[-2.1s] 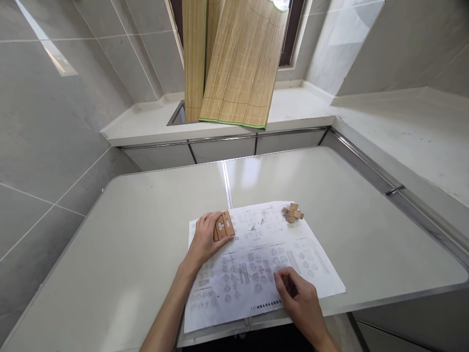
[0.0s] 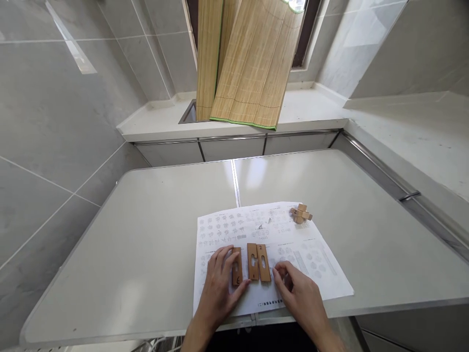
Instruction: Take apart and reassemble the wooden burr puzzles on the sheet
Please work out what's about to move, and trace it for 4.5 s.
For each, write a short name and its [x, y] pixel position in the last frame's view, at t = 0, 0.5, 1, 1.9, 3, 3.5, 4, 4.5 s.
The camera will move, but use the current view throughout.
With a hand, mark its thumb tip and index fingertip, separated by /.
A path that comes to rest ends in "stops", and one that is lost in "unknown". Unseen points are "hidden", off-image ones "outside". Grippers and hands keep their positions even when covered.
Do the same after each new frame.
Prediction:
dark slotted wooden puzzle slat: [264, 262] [264, 261] [267, 258] [261, 263] [254, 263] [253, 263] [254, 264] [244, 269]
left hand: [244, 278]/[240, 253] [232, 270]/[228, 268] [230, 270]/[228, 265] [241, 272]/[243, 277] stops
right hand: [273, 271]/[276, 278] [262, 266]/[271, 268] [265, 264]/[275, 278] [260, 274]/[256, 273] [260, 279]/[256, 273] [261, 279]/[256, 277] [260, 280]/[255, 275] [253, 285]/[248, 285]

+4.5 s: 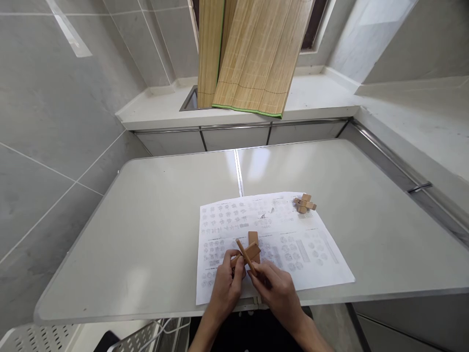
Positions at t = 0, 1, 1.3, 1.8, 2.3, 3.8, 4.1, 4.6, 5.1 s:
dark slotted wooden puzzle slat: [248, 254] [244, 257] [243, 255] [242, 259] [245, 264] [246, 269] [245, 268] [245, 262] [247, 260]
dark notched wooden puzzle slat: [254, 242] [254, 242] [254, 242] [254, 242] [274, 246] [261, 263] [259, 269] [254, 273] [252, 268]
dark slotted wooden puzzle slat: [246, 256] [246, 256] [246, 254] [245, 255] [248, 264] [253, 273] [252, 276] [258, 264] [258, 259]
left hand: [242, 258]/[244, 262] [243, 261]/[245, 262] [239, 258]/[239, 255] [237, 258]/[239, 266] [236, 260]/[243, 268] [246, 266]/[250, 276] [247, 266]/[251, 276] [242, 263]/[247, 261] [237, 260]/[240, 239]
right hand: [256, 271]/[251, 271] [257, 268]/[251, 267] [257, 269]/[258, 258] [255, 263]/[255, 233] [269, 254]/[276, 231] [263, 280]/[257, 247] [259, 288]/[255, 251] [251, 288]/[251, 260] [248, 280]/[257, 253]

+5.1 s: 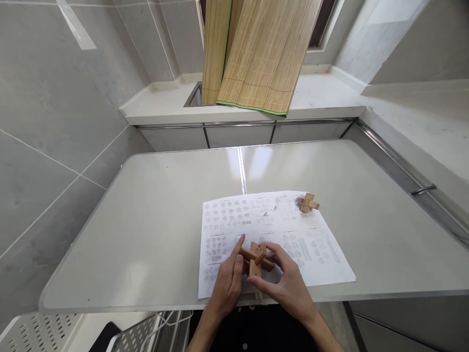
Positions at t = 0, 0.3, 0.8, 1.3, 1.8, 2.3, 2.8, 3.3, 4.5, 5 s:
dark slotted wooden puzzle slat: [249, 255] [281, 245] [322, 223] stops
dark notched wooden puzzle slat: [255, 263] [281, 245] [325, 226] stops
dark slotted wooden puzzle slat: [260, 254] [281, 245] [324, 227] [322, 221] stops
left hand: [240, 255]/[243, 235] [239, 254]/[243, 241] [246, 256]/[250, 250] [249, 257]/[252, 252] [248, 257]/[253, 253] [249, 257]/[254, 255] stops
right hand: [250, 275]/[259, 248] [277, 256]/[284, 236] [316, 230]/[330, 226] [317, 228]/[334, 220] [330, 245]/[340, 240] [296, 256]/[296, 263] [298, 253]/[297, 261] [298, 251]/[297, 260] [296, 252]/[297, 261] [291, 239]/[289, 247]

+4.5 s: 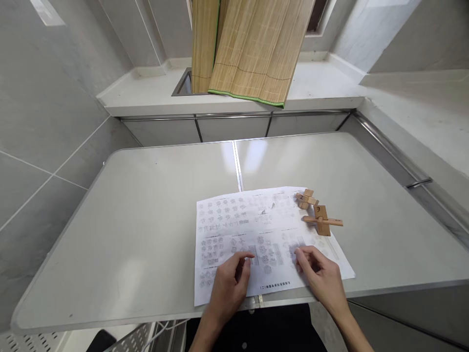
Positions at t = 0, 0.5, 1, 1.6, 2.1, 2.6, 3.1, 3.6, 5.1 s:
light wooden burr puzzle: [307, 198] [307, 198] [306, 199] [295, 195] [262, 207] [250, 213] [243, 217] [247, 213] [242, 214]
left hand: [250, 261]/[254, 259] [250, 261]/[254, 260] [249, 262]/[254, 260] [249, 261]/[254, 258] [245, 233]/[242, 223] [254, 224]/[255, 207] [245, 230]/[251, 210] [243, 216]/[248, 201] [252, 229]/[243, 202]
right hand: [297, 253]/[297, 261] [291, 240]/[289, 248] [311, 195]/[299, 192] [289, 189]/[282, 198] [254, 214]/[258, 229] [250, 227]/[249, 238] [246, 228]/[245, 237] [246, 223]/[245, 225] [248, 221]/[244, 220]

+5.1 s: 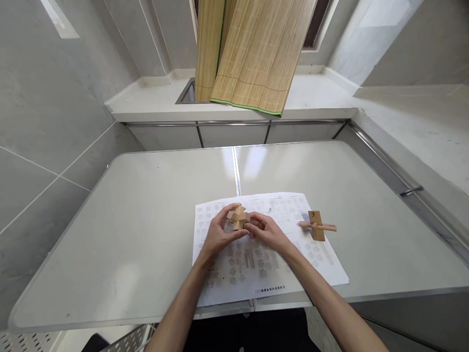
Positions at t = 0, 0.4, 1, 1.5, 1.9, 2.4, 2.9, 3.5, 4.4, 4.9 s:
light wooden burr puzzle: [239, 218] [241, 219] [245, 223] [242, 226] [242, 220] [241, 216] [248, 213] [247, 213] [245, 209] [244, 209]
left hand: [248, 232]/[240, 206] [249, 236]/[244, 207] [250, 239]/[248, 207] [252, 238]/[250, 206] [252, 232]/[248, 207] [245, 225]/[240, 205] [234, 216]/[223, 204] [233, 217]/[235, 213] [238, 218]/[237, 221] [215, 211]/[211, 223]
right hand: [245, 225]/[241, 224] [250, 218]/[250, 232] [252, 214]/[250, 231] [249, 220]/[247, 229] [250, 216]/[240, 221] [254, 212]/[244, 221] [256, 209]/[252, 222] [256, 209]/[250, 221] [248, 215]/[246, 211] [248, 214]/[249, 212]

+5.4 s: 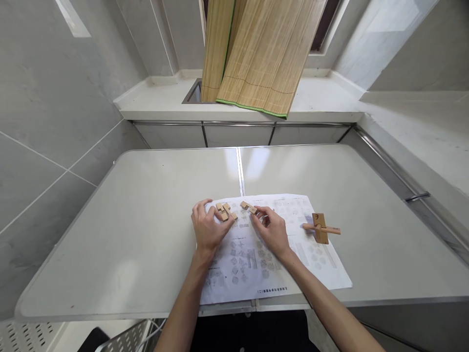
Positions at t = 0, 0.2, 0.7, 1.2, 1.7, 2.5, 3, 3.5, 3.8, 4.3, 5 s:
dark slotted wooden puzzle slat: [320, 228] [320, 228] [320, 228] [320, 228] [320, 228] [320, 229] [265, 221] [248, 223] stops
dark notched wooden puzzle slat: [322, 229] [322, 229] [322, 229] [322, 229] [322, 229] [321, 230] [265, 220] [251, 224] [251, 224] stops
dark slotted wooden puzzle slat: [320, 229] [320, 229] [320, 229] [320, 229] [320, 229] [320, 229] [265, 219] [252, 221] [252, 221] [252, 224] [249, 227]
light wooden burr puzzle: [249, 207] [247, 208] [243, 213] [239, 216] [227, 212] [221, 210] stops
light notched wooden puzzle piece: [229, 211] [230, 212] [237, 215] [235, 218] [224, 215] [218, 212] [214, 210] stops
light notched wooden puzzle piece: [221, 211] [224, 215] [231, 219] [231, 221] [220, 217] [216, 215] [210, 213] stops
left hand: [228, 215]/[221, 220] [237, 219]/[229, 205] [243, 225]/[238, 204] [244, 224]/[240, 206] [230, 216]/[225, 204] [226, 211]/[218, 199] [251, 228]/[251, 212] [258, 241]/[251, 206] [258, 240]/[251, 208] [257, 240]/[251, 211] [260, 245]/[254, 210]
right hand: [253, 215]/[253, 210] [251, 216]/[252, 213] [246, 221]/[248, 215] [248, 222]/[242, 216] [276, 232]/[269, 221] [333, 229]/[330, 230] [276, 218]/[272, 215] [260, 219]/[255, 218] [260, 219]/[255, 219] [259, 218]/[257, 222] [257, 220]/[253, 219]

